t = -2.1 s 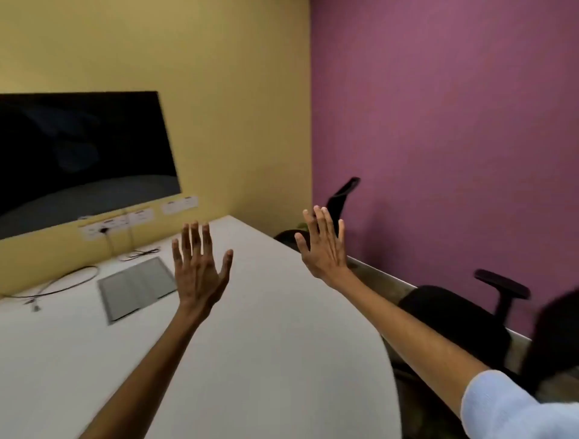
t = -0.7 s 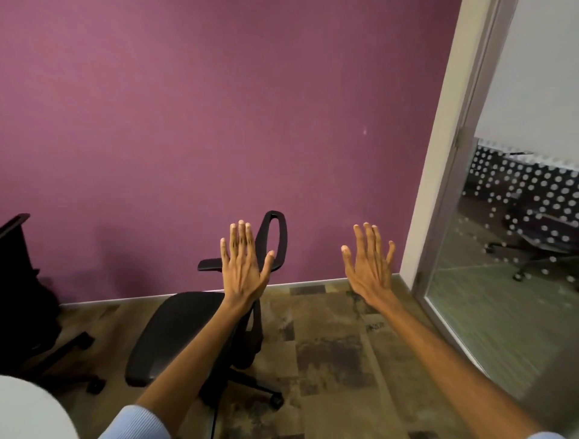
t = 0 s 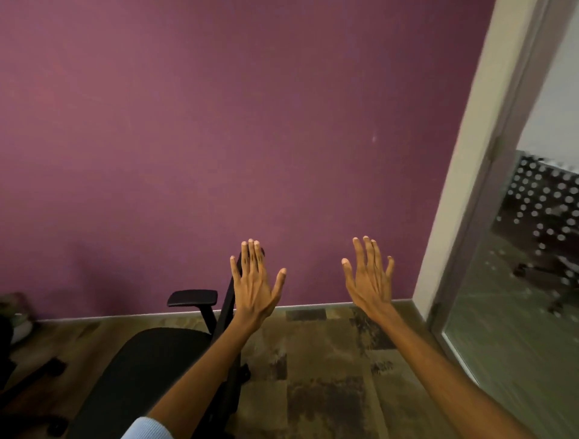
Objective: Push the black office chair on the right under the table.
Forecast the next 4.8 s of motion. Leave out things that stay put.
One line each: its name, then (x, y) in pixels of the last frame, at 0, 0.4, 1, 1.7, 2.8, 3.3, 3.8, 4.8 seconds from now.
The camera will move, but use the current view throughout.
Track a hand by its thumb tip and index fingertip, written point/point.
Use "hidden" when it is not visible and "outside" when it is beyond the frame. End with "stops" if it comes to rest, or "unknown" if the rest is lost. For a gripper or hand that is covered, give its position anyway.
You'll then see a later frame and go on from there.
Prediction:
black office chair: (185, 371) (185, 371) (197, 374) (188, 375) (95, 414) (74, 414) (52, 408) (15, 410)
left hand: (283, 268)/(254, 244) (258, 283)/(225, 279) (256, 322)/(248, 330) (238, 329)/(234, 331) (149, 321)/(143, 323) (121, 303)/(117, 305) (88, 299)/(86, 306) (46, 308)/(45, 317)
right hand: (347, 262)/(360, 240) (298, 253)/(297, 234) (272, 283)/(261, 278) (249, 285)/(243, 285) (140, 290)/(134, 290) (99, 282)/(95, 281) (61, 285)/(58, 282) (4, 305)/outside

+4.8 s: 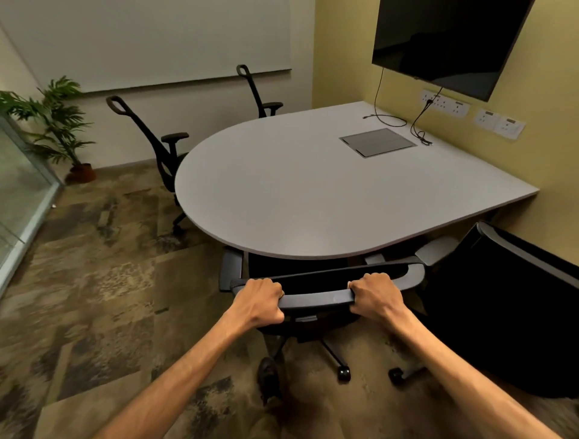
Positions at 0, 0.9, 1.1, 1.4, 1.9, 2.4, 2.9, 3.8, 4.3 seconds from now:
black office chair: (312, 303) (308, 276) (311, 279) (300, 277) (330, 259) stops
black office chair: (502, 312) (502, 312) (502, 312) (502, 312) (502, 312) (502, 312) (506, 315) (512, 296) (534, 274)
left hand: (273, 311)/(268, 307) (266, 255)/(261, 252) (269, 259)/(263, 256) (279, 258)/(269, 254) (419, 251)/(410, 225) (510, 276)/(513, 245) (527, 272)/(516, 262) (520, 258)/(510, 253) (557, 252)/(546, 248)
right hand: (355, 302)/(360, 299) (335, 251)/(342, 251) (338, 255)/(344, 255) (334, 255)/(339, 249) (459, 256)/(485, 246) (578, 308)/outside outside outside outside

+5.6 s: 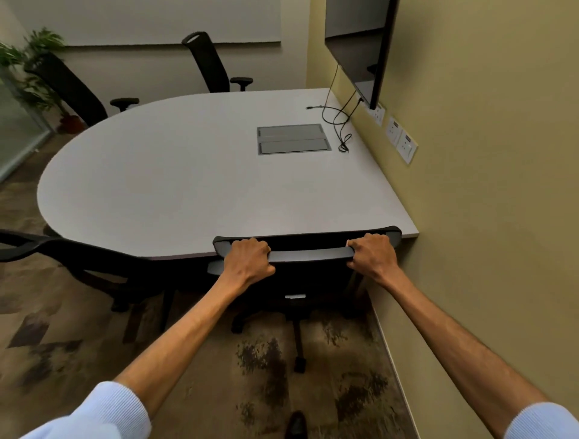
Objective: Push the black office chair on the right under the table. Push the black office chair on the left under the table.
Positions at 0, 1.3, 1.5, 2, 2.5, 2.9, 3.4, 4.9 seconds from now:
black office chair: (299, 276) (258, 208) stops
left hand: (264, 267)/(256, 266) (244, 261)/(205, 237) (150, 277)/(88, 266) outside outside outside outside outside
right hand: (350, 261)/(354, 257) (289, 237)/(297, 209) (215, 235)/(222, 201) outside outside outside outside outside

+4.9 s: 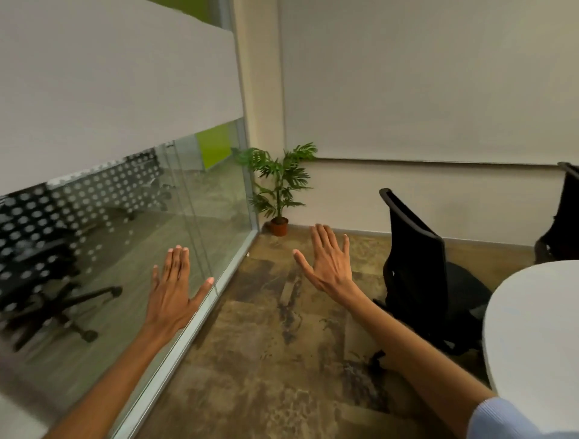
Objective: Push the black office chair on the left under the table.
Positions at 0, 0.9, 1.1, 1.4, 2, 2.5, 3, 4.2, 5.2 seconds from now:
black office chair: (430, 285) (430, 285) (430, 285) (430, 285) (415, 276) (420, 277) (437, 283) (464, 303) (490, 346)
left hand: (209, 279)/(183, 252) (312, 180)/(308, 165) (345, 180)/(344, 165) (374, 194)/(384, 183) (383, 202)/(381, 196) (400, 197)/(396, 195) (423, 192)/(419, 190) (464, 195)/(464, 195) (486, 207)/(482, 203)
right hand: (296, 250)/(314, 225) (362, 184)/(382, 180) (382, 187)/(403, 186) (393, 202)/(408, 210) (404, 224)/(403, 227) (395, 214)/(393, 214) (401, 208)/(402, 205) (432, 201)/(431, 200) (458, 221)/(457, 223)

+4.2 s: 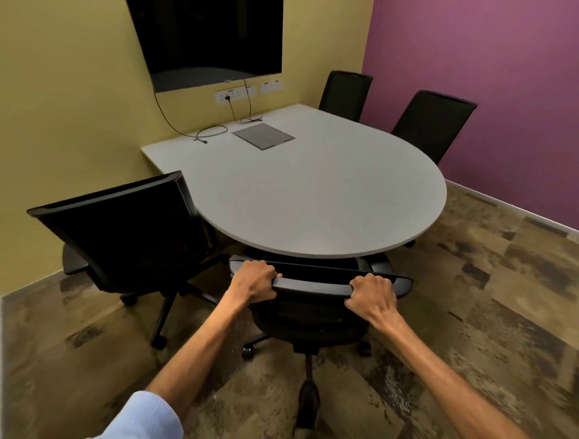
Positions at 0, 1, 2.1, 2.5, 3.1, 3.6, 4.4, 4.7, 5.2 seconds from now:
black office chair: (312, 303) (332, 272) (267, 270) stops
black office chair: (131, 240) (131, 240) (131, 240) (131, 240) (131, 240) (149, 238) (143, 246) (143, 241) (150, 219)
left hand: (277, 277)/(266, 285) (312, 237)/(303, 244) (252, 238)/(208, 211) (123, 230)/(61, 202) (51, 232)/(12, 214) (78, 213)/(69, 199) (43, 213)/(35, 210) (43, 199)/(43, 201) (68, 167)/(59, 170)
right hand: (356, 300)/(361, 301) (377, 249)/(382, 248) (290, 228)/(300, 204) (193, 210)/(212, 185) (114, 203)/(136, 184) (126, 199)/(135, 188) (121, 205)/(123, 205) (105, 201)/(109, 202) (101, 180)/(105, 183)

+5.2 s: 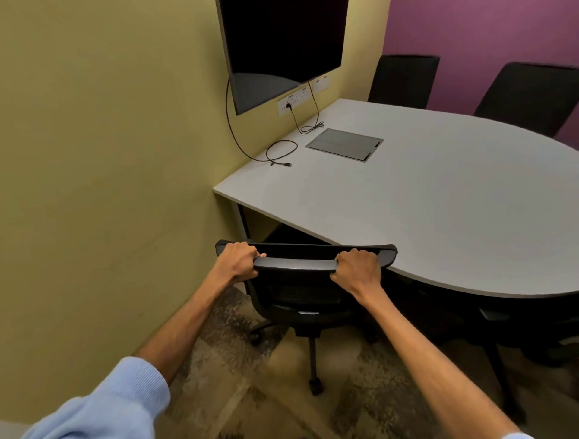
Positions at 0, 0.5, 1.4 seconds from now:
black office chair: (303, 285) (284, 253) (267, 219)
left hand: (261, 258)/(249, 266) (243, 219)/(231, 222) (231, 181)/(224, 183)
right hand: (339, 270)/(345, 272) (301, 235)/(307, 238) (267, 201)/(274, 204)

